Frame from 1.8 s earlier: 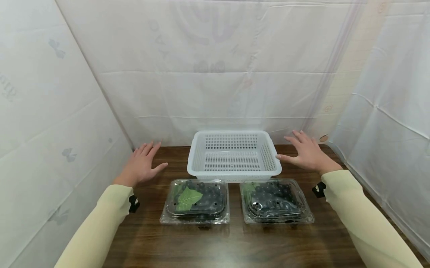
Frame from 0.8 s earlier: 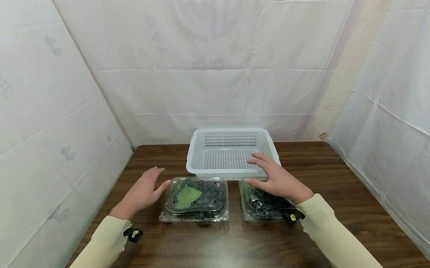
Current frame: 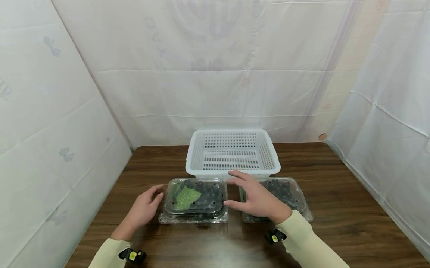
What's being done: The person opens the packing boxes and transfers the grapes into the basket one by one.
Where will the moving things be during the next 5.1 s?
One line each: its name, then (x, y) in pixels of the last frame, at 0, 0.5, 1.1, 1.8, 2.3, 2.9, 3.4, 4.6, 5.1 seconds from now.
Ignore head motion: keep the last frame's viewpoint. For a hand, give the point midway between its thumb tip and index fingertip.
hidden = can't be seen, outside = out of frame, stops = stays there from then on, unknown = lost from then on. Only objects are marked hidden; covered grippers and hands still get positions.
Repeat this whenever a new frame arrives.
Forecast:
left hand: (156, 190) (159, 193) (160, 193) (161, 193) (161, 195) stops
right hand: (220, 194) (210, 204) (202, 211) (201, 211) (200, 211) (199, 210) (189, 212) (174, 211) (170, 209)

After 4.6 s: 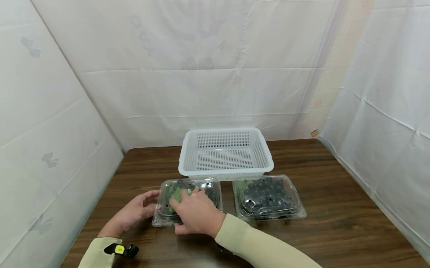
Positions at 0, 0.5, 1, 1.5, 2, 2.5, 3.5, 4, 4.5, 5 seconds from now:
right hand: (168, 213) (164, 212) (157, 211) (156, 210) (156, 209) (155, 209) stops

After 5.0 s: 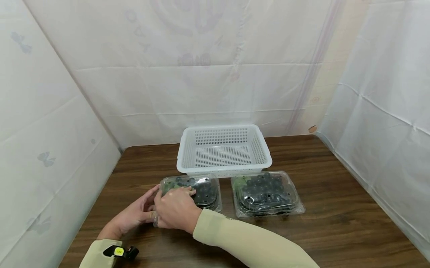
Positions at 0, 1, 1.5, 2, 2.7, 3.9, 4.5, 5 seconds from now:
clear plastic clamshell box: (187, 198) (187, 200) (187, 199) (187, 199) (187, 199) (182, 199) (175, 200) (170, 198)
bunch of dark grapes with green leaf: (190, 197) (190, 197) (190, 197) (190, 197) (190, 197) (184, 204) (178, 207) (168, 206)
left hand: (154, 201) (153, 200) (154, 200) (154, 200) (154, 200) (148, 200) (141, 199) (135, 196)
right hand: (151, 206) (166, 208) (177, 208) (190, 207) (198, 206) (191, 196) (181, 178) (181, 166)

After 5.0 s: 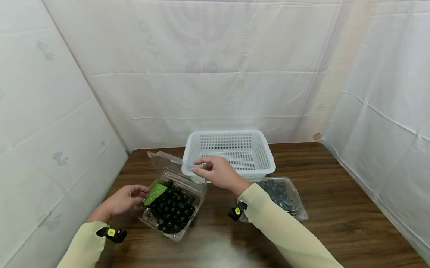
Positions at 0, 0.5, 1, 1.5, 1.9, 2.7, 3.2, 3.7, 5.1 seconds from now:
clear plastic clamshell box: (175, 199) (169, 198) (166, 197) (165, 196) (166, 196) (161, 202) (160, 207) (162, 212) (176, 214)
bunch of dark grapes with green leaf: (172, 207) (161, 206) (157, 205) (157, 204) (158, 204) (148, 209) (145, 212) (147, 217) (160, 216)
left hand: (140, 197) (137, 187) (135, 184) (115, 199) (126, 212) (115, 206) (114, 206) (119, 206) (132, 204)
right hand: (186, 168) (188, 165) (188, 165) (182, 159) (177, 156) (182, 174) (188, 186) (198, 197) (220, 206)

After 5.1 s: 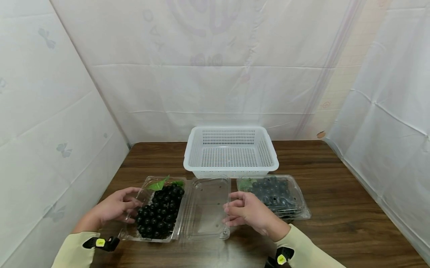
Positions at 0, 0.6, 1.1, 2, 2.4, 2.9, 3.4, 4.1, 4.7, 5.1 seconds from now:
right hand: (222, 203) (226, 202) (225, 194) (196, 196) (182, 194) (170, 194) (163, 195) (158, 204) (157, 209) (156, 209)

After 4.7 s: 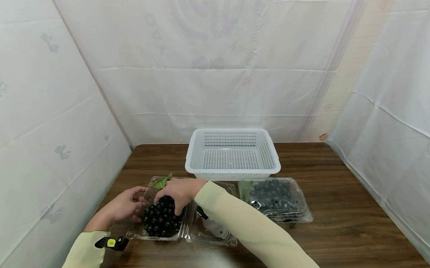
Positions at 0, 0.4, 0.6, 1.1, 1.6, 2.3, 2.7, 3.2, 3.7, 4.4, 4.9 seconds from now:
bunch of dark grapes with green leaf: (164, 211) (164, 212) (164, 211) (164, 212) (164, 212) (164, 212) (163, 212) (164, 211) (164, 210) (162, 206) (163, 200)
right hand: (158, 211) (158, 210) (158, 211) (159, 213) (159, 213) (159, 212) (159, 212) (159, 209) (157, 205) (156, 199) (156, 191)

